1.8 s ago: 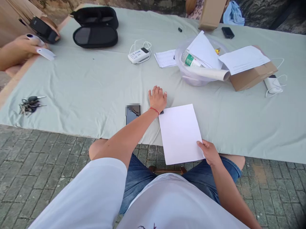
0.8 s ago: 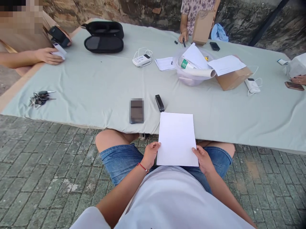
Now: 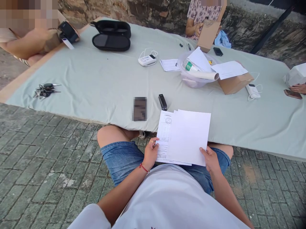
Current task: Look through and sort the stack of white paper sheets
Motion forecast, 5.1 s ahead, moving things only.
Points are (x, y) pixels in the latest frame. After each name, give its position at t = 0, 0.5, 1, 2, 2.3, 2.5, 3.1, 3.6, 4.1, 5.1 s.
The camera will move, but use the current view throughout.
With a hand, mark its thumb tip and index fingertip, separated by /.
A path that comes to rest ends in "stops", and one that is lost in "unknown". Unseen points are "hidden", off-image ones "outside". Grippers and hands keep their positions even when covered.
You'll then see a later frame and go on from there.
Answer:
stack of white paper sheets: (189, 137) (178, 138) (187, 136) (180, 137) (205, 128) (214, 126) (210, 126) (205, 125) (187, 130) (178, 131)
printed form sheet: (164, 135) (163, 136) (162, 136) (164, 131) (165, 130) (166, 129) (166, 128) (163, 128) (157, 127) (156, 128)
left hand: (160, 144)/(159, 140) (163, 143)/(160, 145) (161, 141)/(158, 141) (159, 138)/(158, 140) (154, 134)/(150, 130) (152, 132)/(147, 127) (151, 131)/(147, 129) (148, 136)/(152, 139) (151, 139)/(153, 139) (156, 148)/(154, 150)
right hand: (200, 148)/(198, 145) (193, 147)/(191, 145) (198, 147)/(196, 144) (193, 147)/(191, 144) (210, 143)/(212, 140) (216, 142)/(218, 139) (213, 142)/(215, 139) (208, 141)/(210, 138) (196, 144)/(196, 140) (187, 144)/(187, 140)

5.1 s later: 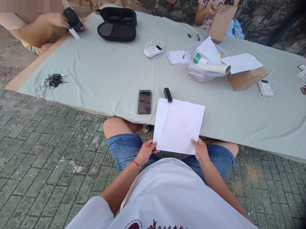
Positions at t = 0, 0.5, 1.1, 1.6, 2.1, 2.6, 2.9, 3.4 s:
stack of white paper sheets: (183, 127) (197, 127) (217, 129) (227, 134) (226, 131) (240, 138) (242, 139) (238, 134)
printed form sheet: (160, 122) (161, 128) (172, 129) (178, 125) (186, 122) (199, 134) (190, 130) (188, 117)
printed form sheet: hidden hidden (190, 125) (200, 126) (199, 123) (209, 126) (216, 128) (218, 117)
left hand: (159, 142)/(158, 143) (148, 139)/(147, 139) (151, 111)/(151, 113) (170, 105)/(171, 106) (172, 121)/(182, 123) (201, 93)/(199, 94) (188, 105)/(189, 104) (187, 97)/(189, 93)
right hand: (191, 139)/(191, 136) (204, 141)/(205, 137) (223, 144)/(224, 142) (230, 149)/(232, 146) (229, 146)/(231, 143) (234, 151)/(236, 149) (238, 155)/(242, 154) (233, 150)/(234, 149)

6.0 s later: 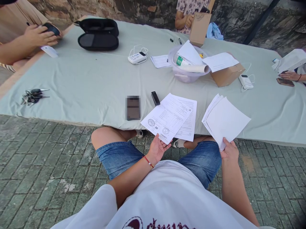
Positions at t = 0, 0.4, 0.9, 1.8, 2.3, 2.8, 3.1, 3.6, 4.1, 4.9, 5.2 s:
stack of white paper sheets: hidden (224, 120) (223, 120) (221, 120) (220, 120) (218, 119) (215, 120) (194, 123) (191, 126) (191, 124) (210, 121)
printed form sheet: (167, 118) (167, 118) (167, 118) (174, 118) (177, 117) (178, 117) (178, 116) (168, 113) stops
left hand: (159, 134)/(165, 133) (155, 134)/(163, 134) (154, 133)/(161, 136) (175, 137)/(175, 139) (177, 137)/(178, 138) (178, 137)/(180, 138) (179, 138)/(180, 141) (173, 135)/(173, 141) (171, 135)/(169, 139) (172, 135)/(170, 142) (167, 134)/(167, 141)

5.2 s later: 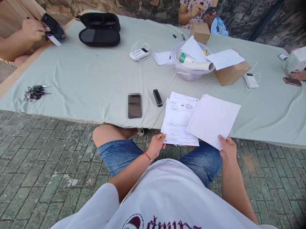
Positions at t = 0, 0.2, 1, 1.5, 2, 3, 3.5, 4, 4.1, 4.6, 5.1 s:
stack of white paper sheets: (212, 121) (224, 120) (224, 119) (222, 120) (221, 119) (224, 119) (229, 120) (233, 118) (229, 120) (227, 123) (224, 122)
printed form sheet: (179, 123) (180, 122) (176, 118) (176, 117) (176, 118) (190, 155) (179, 143) (170, 133) (168, 139) (179, 117) (181, 114)
left hand: (168, 133)/(168, 140) (168, 133)/(167, 140) (165, 130)/(166, 137) (157, 127)/(164, 133) (166, 138)/(163, 140) (172, 168)/(187, 165) unknown

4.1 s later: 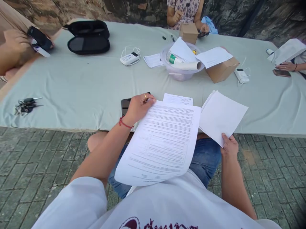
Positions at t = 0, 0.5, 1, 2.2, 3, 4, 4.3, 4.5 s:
stack of white paper sheets: (223, 116) (221, 120) (219, 119) (182, 122) (210, 119) stops
printed form sheet: (162, 141) (174, 118) (176, 115) hidden hidden hidden hidden hidden
left hand: (151, 99)/(151, 100) (172, 91)/(172, 93) (173, 99)/(174, 95) (162, 122)/(160, 127) (161, 122)/(161, 123) (156, 123)/(153, 121) (152, 131)/(148, 132) (164, 141)/(160, 144)
right hand: (222, 133)/(224, 132) (223, 136)/(225, 134) (220, 135)/(223, 133) (197, 132)/(197, 128) (215, 134)/(219, 132) stops

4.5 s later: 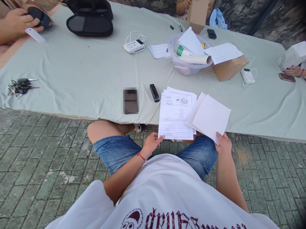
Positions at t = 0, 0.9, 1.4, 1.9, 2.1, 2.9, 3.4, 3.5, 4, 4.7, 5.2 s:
stack of white paper sheets: (210, 118) (211, 118) (210, 117) (210, 117) (211, 117) (212, 116) (226, 118) (227, 119) (217, 117) (190, 114) (192, 118)
printed form sheet: (175, 116) (175, 116) (174, 117) (174, 116) (174, 116) (183, 127) (184, 118) (182, 114) (180, 111) (167, 105) hidden
left hand: (164, 135)/(160, 137) (166, 134)/(164, 136) (166, 136)/(164, 137) (161, 137)/(160, 135) (148, 136)/(149, 129) (155, 119)/(161, 116) (172, 89)/(174, 91) (173, 90)/(174, 90) (174, 99)/(176, 90) (170, 110)/(169, 117) (169, 115)/(165, 117)
right hand: (215, 133)/(219, 131) (215, 133)/(219, 131) (215, 133)/(219, 131) (215, 133)/(219, 131) (216, 133)/(219, 130) (216, 133)/(219, 129) (223, 136)/(225, 134) (224, 137)/(226, 135) (219, 135)/(221, 130) (201, 128)/(201, 124) (204, 130)/(204, 127)

